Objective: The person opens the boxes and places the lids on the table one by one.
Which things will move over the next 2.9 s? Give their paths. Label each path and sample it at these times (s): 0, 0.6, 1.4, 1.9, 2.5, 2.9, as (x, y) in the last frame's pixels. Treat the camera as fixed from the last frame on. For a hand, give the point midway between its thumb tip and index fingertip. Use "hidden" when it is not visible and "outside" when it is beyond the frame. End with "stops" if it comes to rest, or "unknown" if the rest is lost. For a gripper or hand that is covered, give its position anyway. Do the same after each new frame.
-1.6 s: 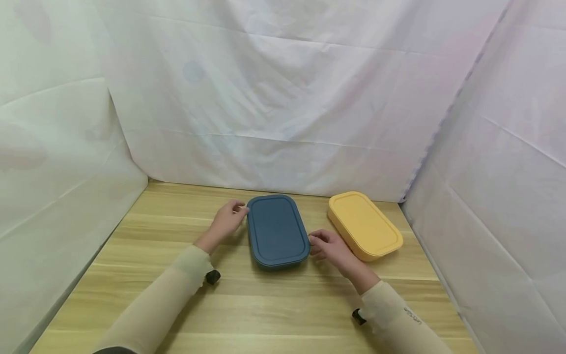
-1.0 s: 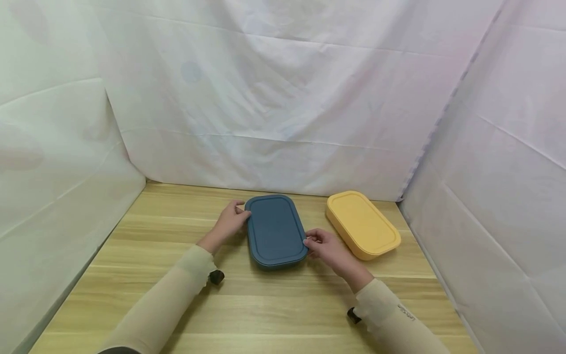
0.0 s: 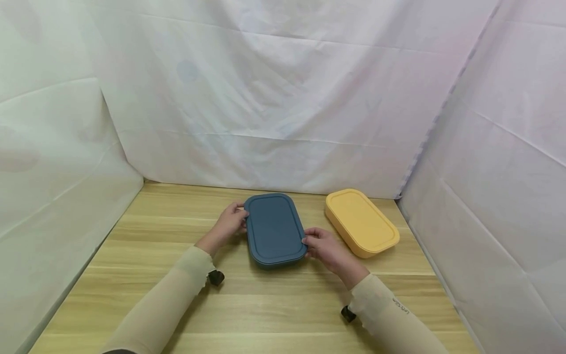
blue food container base: (276, 237) (276, 235) (268, 232) (260, 228) (251, 224) (247, 222)
blue container lid: (275, 227) (275, 226) (267, 222) (259, 218) (251, 214) (246, 212)
left hand: (247, 209) (247, 206) (241, 202) (233, 198) (226, 195) (222, 194)
right hand: (303, 239) (303, 238) (295, 234) (287, 231) (279, 229) (274, 227)

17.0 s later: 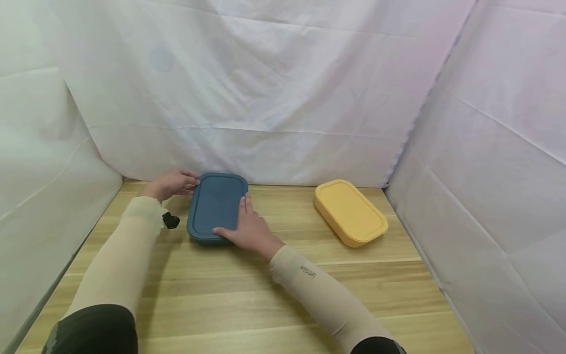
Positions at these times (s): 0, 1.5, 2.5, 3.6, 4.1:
blue container lid: (218, 206) (215, 202) (189, 198) (169, 192) hidden
left hand: (197, 180) (195, 176) (163, 172) (136, 159) unknown

